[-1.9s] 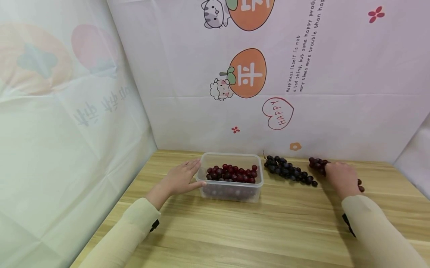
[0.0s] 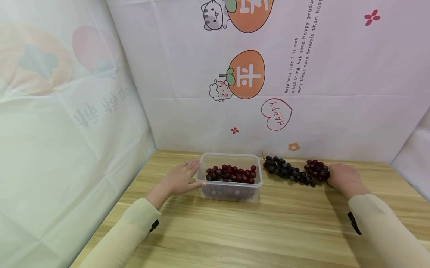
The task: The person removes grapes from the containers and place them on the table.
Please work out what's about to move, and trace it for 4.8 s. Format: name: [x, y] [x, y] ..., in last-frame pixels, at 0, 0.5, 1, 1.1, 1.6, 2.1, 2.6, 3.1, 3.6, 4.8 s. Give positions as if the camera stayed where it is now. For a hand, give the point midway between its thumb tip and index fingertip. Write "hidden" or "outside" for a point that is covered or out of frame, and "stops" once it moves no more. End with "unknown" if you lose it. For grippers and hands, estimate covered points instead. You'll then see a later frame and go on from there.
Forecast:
right hand: [338, 180] [340, 180] [338, 173] [337, 170] [328, 156] [314, 151] [293, 149] [273, 150] [255, 157] [236, 179]

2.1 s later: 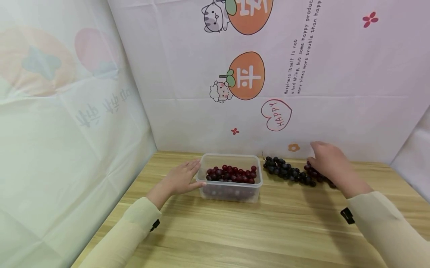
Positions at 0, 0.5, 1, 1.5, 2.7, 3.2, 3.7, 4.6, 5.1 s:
right hand: [314, 151] [293, 150] [273, 151] [255, 157] [237, 180] [234, 184] [238, 187] [236, 191] [235, 185]

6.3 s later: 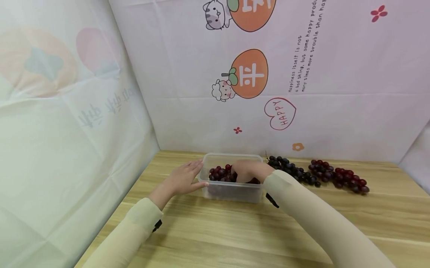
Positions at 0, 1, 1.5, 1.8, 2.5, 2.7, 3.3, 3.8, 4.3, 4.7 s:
bunch of red grapes: [233, 186] [234, 181] [234, 177] [234, 174] [234, 170] [234, 169] [234, 166] [235, 165] [234, 159] [235, 154]
right hand: [240, 178] [241, 174] [238, 169] [237, 163] [237, 158] [238, 157] [238, 155] [238, 154] [239, 150] [239, 145]

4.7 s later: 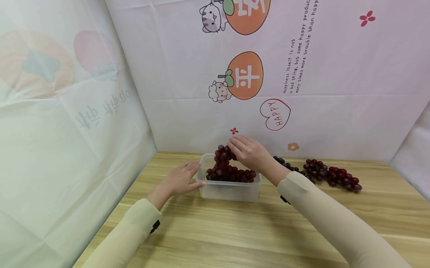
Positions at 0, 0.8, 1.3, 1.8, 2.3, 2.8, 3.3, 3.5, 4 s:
bunch of red grapes: [231, 154] [233, 146] [241, 140] [257, 136] [273, 135] [289, 139] [302, 148] [306, 152] [308, 165]
right hand: [235, 145] [237, 135] [247, 131] [265, 126] [283, 125] [301, 130] [316, 139] [319, 143] [322, 157]

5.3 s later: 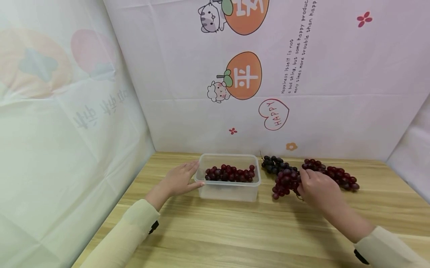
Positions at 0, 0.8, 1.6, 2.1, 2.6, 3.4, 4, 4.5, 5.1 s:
bunch of red grapes: [296, 185] [293, 193] [293, 199] [293, 200] [295, 201] [297, 195] stops
right hand: [306, 177] [306, 195] [303, 204] [302, 205] [302, 201] [303, 196] [298, 181] [291, 167] [281, 156]

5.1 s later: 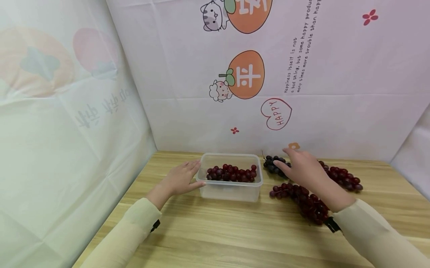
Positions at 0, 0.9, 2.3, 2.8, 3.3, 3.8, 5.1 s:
right hand: [283, 156] [252, 155] [236, 170] [237, 175] stops

